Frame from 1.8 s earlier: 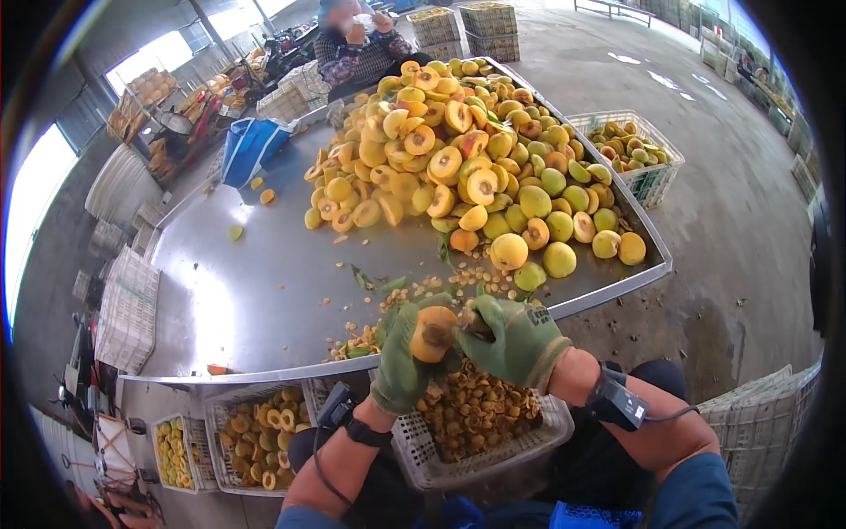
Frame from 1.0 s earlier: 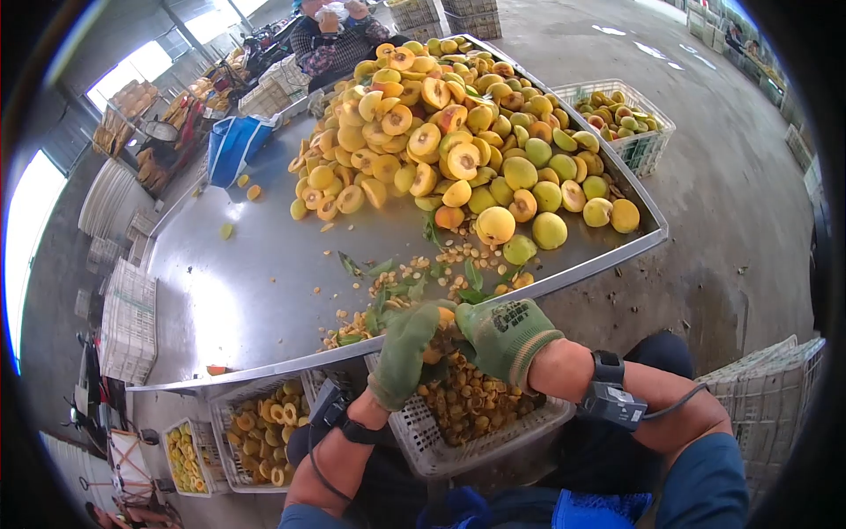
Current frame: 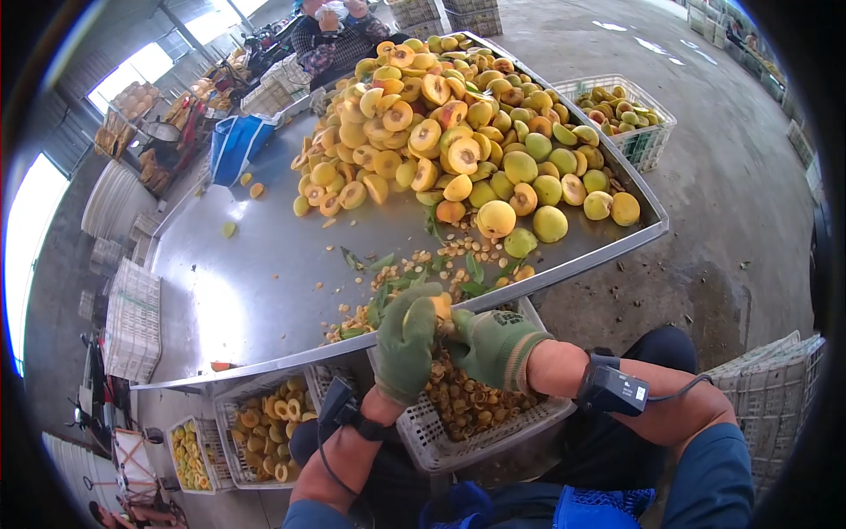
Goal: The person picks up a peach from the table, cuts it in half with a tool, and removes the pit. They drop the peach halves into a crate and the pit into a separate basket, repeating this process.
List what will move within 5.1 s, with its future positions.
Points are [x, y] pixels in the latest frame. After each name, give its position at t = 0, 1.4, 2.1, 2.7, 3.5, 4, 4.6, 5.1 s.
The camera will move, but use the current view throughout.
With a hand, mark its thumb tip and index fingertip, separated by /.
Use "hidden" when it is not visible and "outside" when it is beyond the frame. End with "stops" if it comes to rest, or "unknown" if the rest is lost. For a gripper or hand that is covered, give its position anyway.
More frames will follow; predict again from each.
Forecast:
metal pitting knife: [448, 329] [442, 336] [434, 327] [429, 330] [436, 325] stops
yellow peach half: [440, 313] [435, 317] [426, 310] [419, 307] [428, 308] [426, 313] [431, 308] [421, 308]
left hand: [424, 305]/[436, 294] [416, 301]/[432, 293] [412, 297]/[425, 293] [403, 291]/[415, 285] [402, 286]/[433, 284] [418, 301]/[426, 288] [420, 294]/[435, 290] [422, 297]/[430, 284]
right hand: [451, 352]/[456, 336] [434, 353]/[433, 345] [436, 350]/[442, 335] [420, 352]/[410, 343] [430, 342]/[443, 337] [426, 349]/[439, 347] [433, 346]/[447, 342] [423, 341]/[435, 348]

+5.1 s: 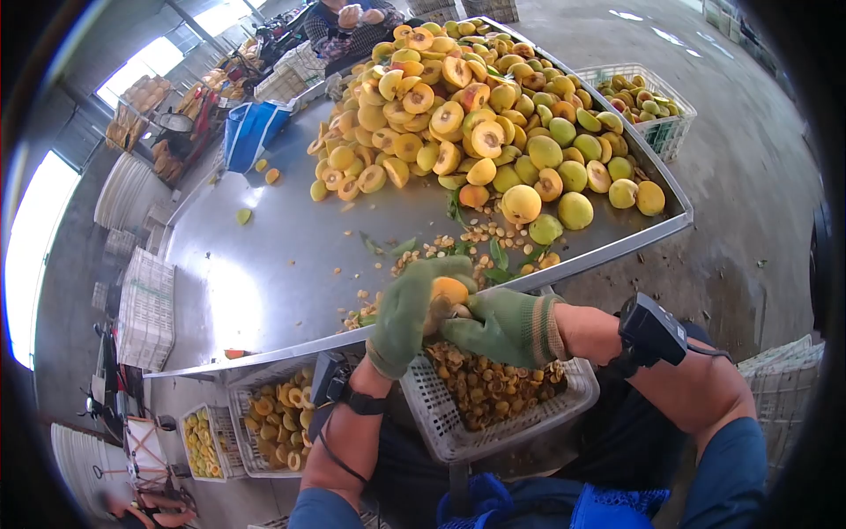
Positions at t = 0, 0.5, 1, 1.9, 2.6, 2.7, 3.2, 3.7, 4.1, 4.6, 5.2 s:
metal pitting knife: [459, 312] [462, 317] [466, 317] [464, 316] [470, 362] [472, 369] [497, 482] [508, 454] [508, 355] [468, 250] [453, 296]
yellow peach half: [447, 295] [454, 299] [459, 301] [456, 297] [435, 332] [407, 338] [270, 429] hidden hidden hidden hidden
yellow peach half: [397, 172] [397, 172] [397, 172] [397, 172] [397, 172] [397, 172] [397, 172] [397, 172] [397, 184] [433, 262] [432, 292]
left hand: [448, 283]/[456, 270] [431, 286]/[454, 274] [431, 291]/[458, 274] [446, 293]/[468, 270] [386, 315]/[440, 294] [360, 322]/[416, 311] [254, 394]/[259, 389] [391, 200]/[374, 165] [399, 174]/[391, 179] [394, 243]/[419, 238] [398, 274]/[423, 254]
right hand: [448, 329]/[459, 337] [450, 334]/[463, 337] [458, 339]/[466, 341] [451, 336]/[477, 372] [463, 381]/[467, 421] [474, 388]/[474, 437] [502, 508]/[517, 512] [514, 473]/[520, 457] [505, 375]/[515, 367] [450, 264]/[465, 272] [455, 309]/[467, 298]

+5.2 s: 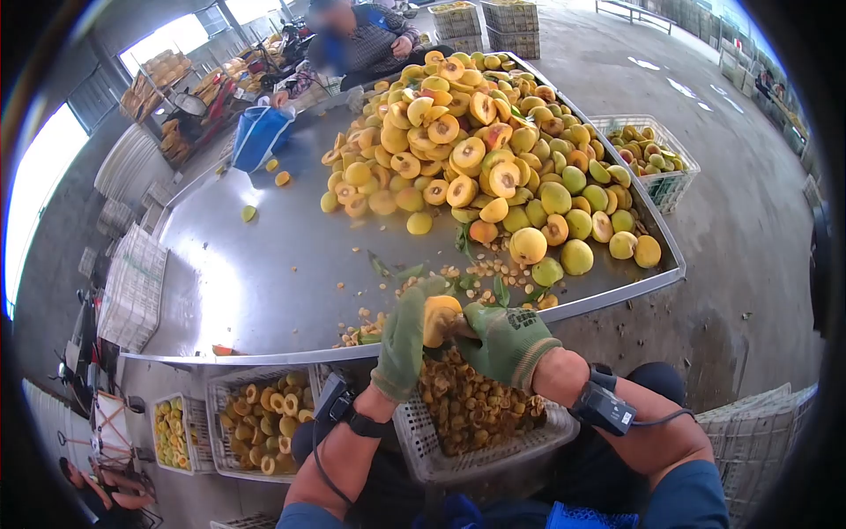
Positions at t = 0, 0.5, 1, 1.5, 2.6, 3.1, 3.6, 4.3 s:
metal pitting knife: [461, 327] [466, 332] [453, 336] [464, 351] [477, 353] [467, 366] [467, 385] [497, 445]
yellow peach half: [440, 320] [445, 320] [437, 319] [452, 330] [465, 331] [462, 346] [464, 364] [400, 424]
left hand: [413, 300]/[436, 283] [440, 308]/[450, 293] [433, 310]/[435, 292] [439, 319]/[447, 302] [448, 325]/[456, 297] [448, 326]/[477, 313] [444, 335]/[475, 330] [351, 399]/[415, 382]
right hand: [461, 339]/[474, 330] [466, 346]/[475, 332] [451, 355]/[448, 350] [455, 378]/[453, 393] [470, 389]/[467, 409] [462, 400]/[463, 433] [455, 423]/[457, 449] [493, 424]/[503, 465]

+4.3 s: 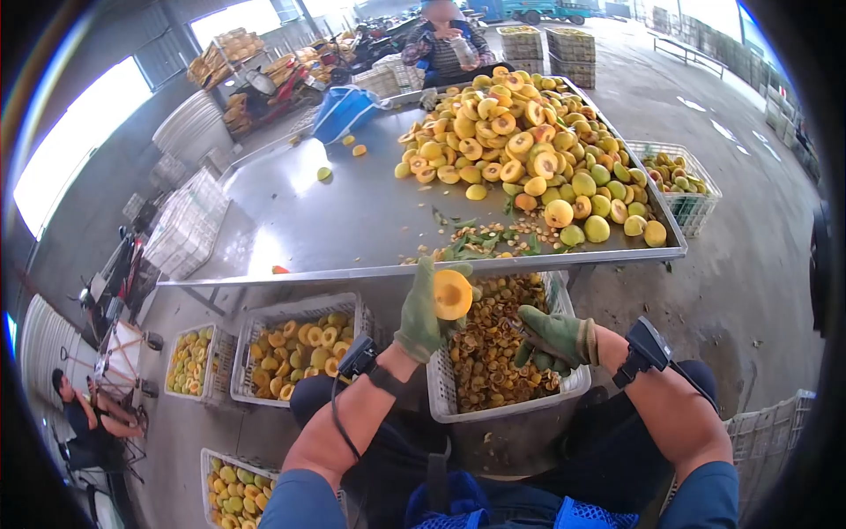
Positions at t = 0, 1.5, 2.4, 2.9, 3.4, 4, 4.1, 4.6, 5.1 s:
metal pitting knife: [522, 336] [549, 207] [555, 191] [558, 182] [538, 203] [529, 206] [531, 206] [532, 223] [528, 237]
yellow peach, split to a half: [558, 213] [550, 229] [509, 228] [487, 230] [498, 235] [507, 248] [508, 249] [497, 233] [498, 247]
orange-yellow peach half: hidden hidden [527, 218] [552, 211] hidden hidden hidden [554, 240] [554, 240]
left hand: [422, 257]/[467, 266] [530, 207]/[537, 211] [484, 197]/[502, 202] [472, 193]/[497, 207] [482, 194]/[505, 202] [491, 199]/[518, 209] [491, 199]/[520, 213] [507, 227]/[502, 199] [493, 214]/[508, 217]
right hand: [522, 310]/[525, 365] [535, 210]/[530, 213] [521, 193]/[520, 215] [542, 194]/[546, 207] [526, 206]/[531, 218] [515, 213]/[518, 225] [517, 214]/[524, 226] [517, 224]/[524, 234] [520, 245]/[532, 241]

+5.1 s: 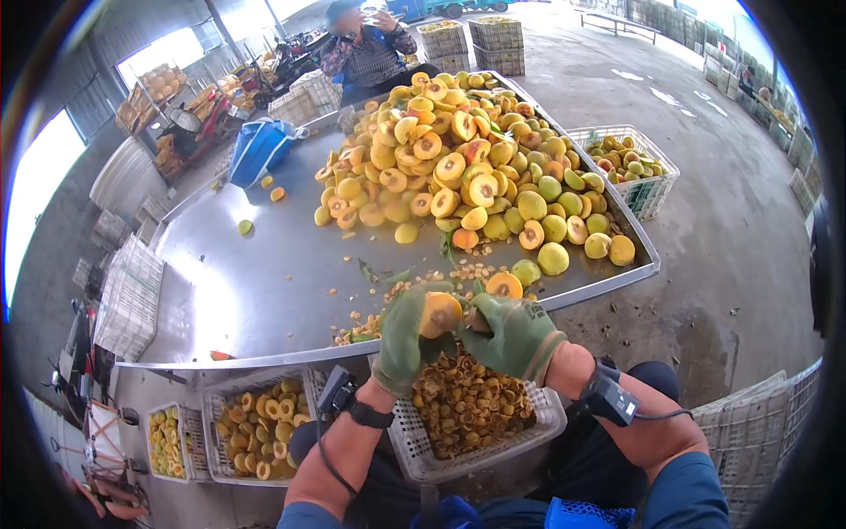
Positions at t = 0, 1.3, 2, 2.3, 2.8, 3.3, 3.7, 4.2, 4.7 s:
metal pitting knife: [472, 319] [470, 328] [459, 339] [467, 341] [475, 346] [474, 342] [472, 335] [474, 338] [476, 358]
yellow peach, split to a half: [439, 315] [452, 319] [451, 321] [455, 324] [464, 331] [469, 325] [457, 317] [464, 322] [410, 325]
left hand: [423, 300]/[444, 290] [444, 304]/[457, 303] [438, 310]/[446, 300] [446, 314]/[452, 298] [452, 318]/[465, 305] [459, 313]/[470, 291] [445, 309]/[451, 285] [446, 312]/[459, 292] [381, 305]/[420, 294]
right hand: [462, 331]/[477, 321] [474, 347]/[480, 327] [455, 360]/[454, 352] [451, 366]/[449, 362] [473, 377]/[473, 393] [469, 376]/[471, 394] [455, 352]/[468, 384] [455, 357]/[470, 383] [471, 377]/[484, 414]

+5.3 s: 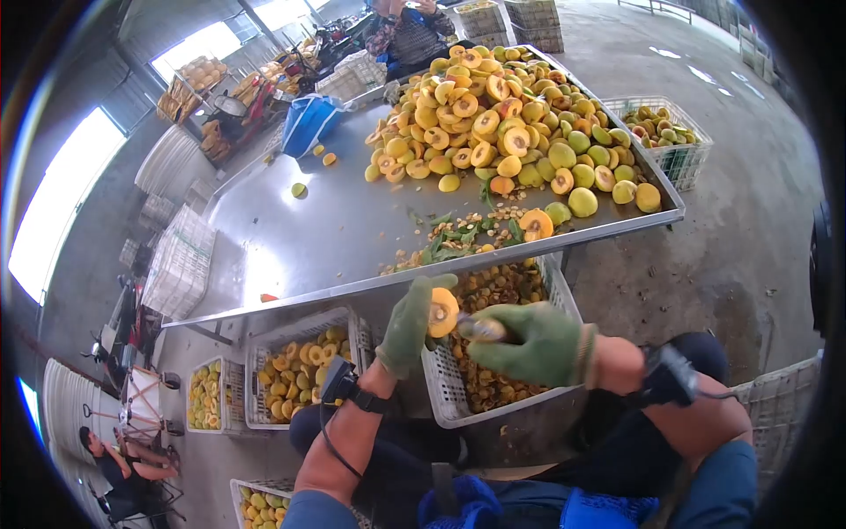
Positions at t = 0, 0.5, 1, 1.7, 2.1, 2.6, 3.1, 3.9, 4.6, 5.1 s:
metal pitting knife: [478, 328] [476, 331] [507, 363] [580, 228] [510, 217] [498, 240] [496, 252] [507, 221] [502, 238] [509, 282]
orange-yellow peach half: [535, 226] [535, 226] [535, 226] [534, 213] [488, 223] [490, 223] [491, 223] [495, 212] [496, 233] [451, 241]
left hand: [419, 280]/[450, 283] [434, 277]/[468, 282] [304, 311]/[295, 310] [544, 205]/[534, 207] [493, 216]/[496, 203] [477, 211]/[490, 208] [476, 211]/[486, 207] [482, 202]/[486, 183] [479, 210]/[502, 212] [416, 212]/[461, 213]
right hand: [476, 349]/[477, 336] [482, 343]/[471, 310] [514, 370]/[523, 363] [569, 241]/[578, 250] [499, 228]/[505, 246] [497, 251]/[510, 245] [496, 259]/[506, 260] [501, 239]/[509, 261] [495, 260]/[503, 278] [507, 294]/[533, 334]

